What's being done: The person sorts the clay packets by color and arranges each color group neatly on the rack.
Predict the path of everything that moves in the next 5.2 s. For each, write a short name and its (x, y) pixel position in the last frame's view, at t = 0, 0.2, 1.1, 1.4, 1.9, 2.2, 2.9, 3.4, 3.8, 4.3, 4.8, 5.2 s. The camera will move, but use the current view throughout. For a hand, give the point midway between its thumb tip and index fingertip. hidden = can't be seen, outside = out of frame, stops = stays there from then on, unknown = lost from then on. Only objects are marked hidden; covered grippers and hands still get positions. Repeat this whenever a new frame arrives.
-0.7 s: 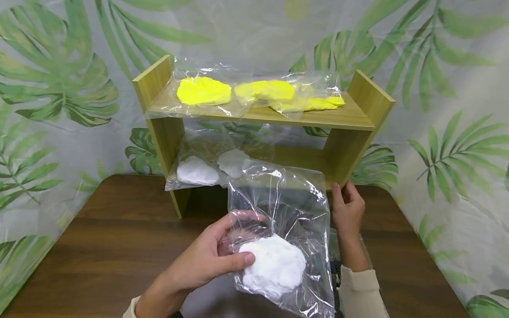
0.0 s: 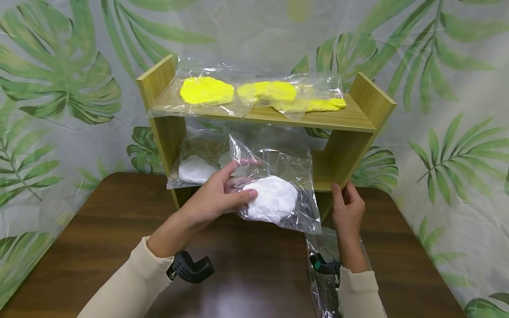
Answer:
white clay in clear plastic bag: (271, 192) (270, 181) (277, 157) (274, 159) (269, 161) stops
left hand: (261, 178) (260, 168) (270, 143) (270, 145) (263, 149) (257, 155) (253, 151) (254, 153) (271, 182) (281, 217) (288, 239) (298, 257)

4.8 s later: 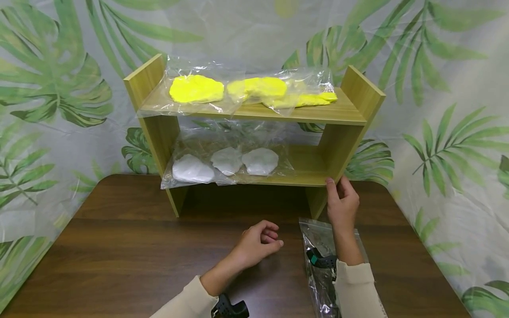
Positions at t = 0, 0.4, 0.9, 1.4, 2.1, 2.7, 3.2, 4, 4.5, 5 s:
white clay in clear plastic bag: (324, 279) (324, 279) (324, 279) (326, 278) (322, 277) (305, 277) (280, 262) (273, 254) (264, 250) (264, 251)
left hand: (284, 235) (294, 253) (309, 263) (311, 265) (305, 263) (277, 246) (252, 236) (255, 240) (251, 236) (257, 244)

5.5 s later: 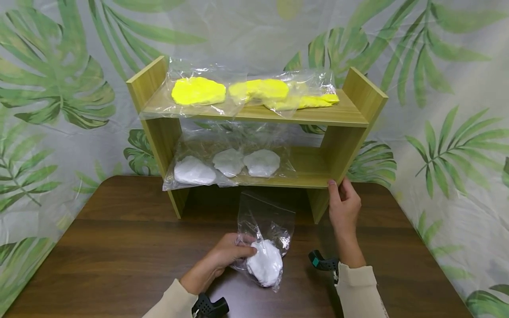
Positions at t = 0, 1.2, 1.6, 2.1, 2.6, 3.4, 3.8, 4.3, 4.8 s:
white clay in clear plastic bag: (266, 254) (289, 262) (302, 269) (309, 248) (296, 199) (299, 158) (303, 149) (298, 156) (299, 156)
left hand: (260, 246) (279, 254) (289, 260) (297, 240) (286, 195) (291, 148) (294, 140) (290, 148) (290, 149)

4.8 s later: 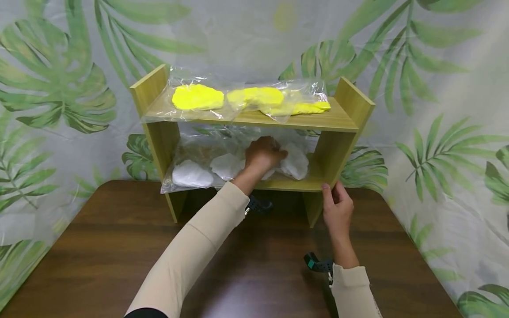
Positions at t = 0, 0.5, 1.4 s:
left hand: (285, 153) (284, 159) (265, 145)

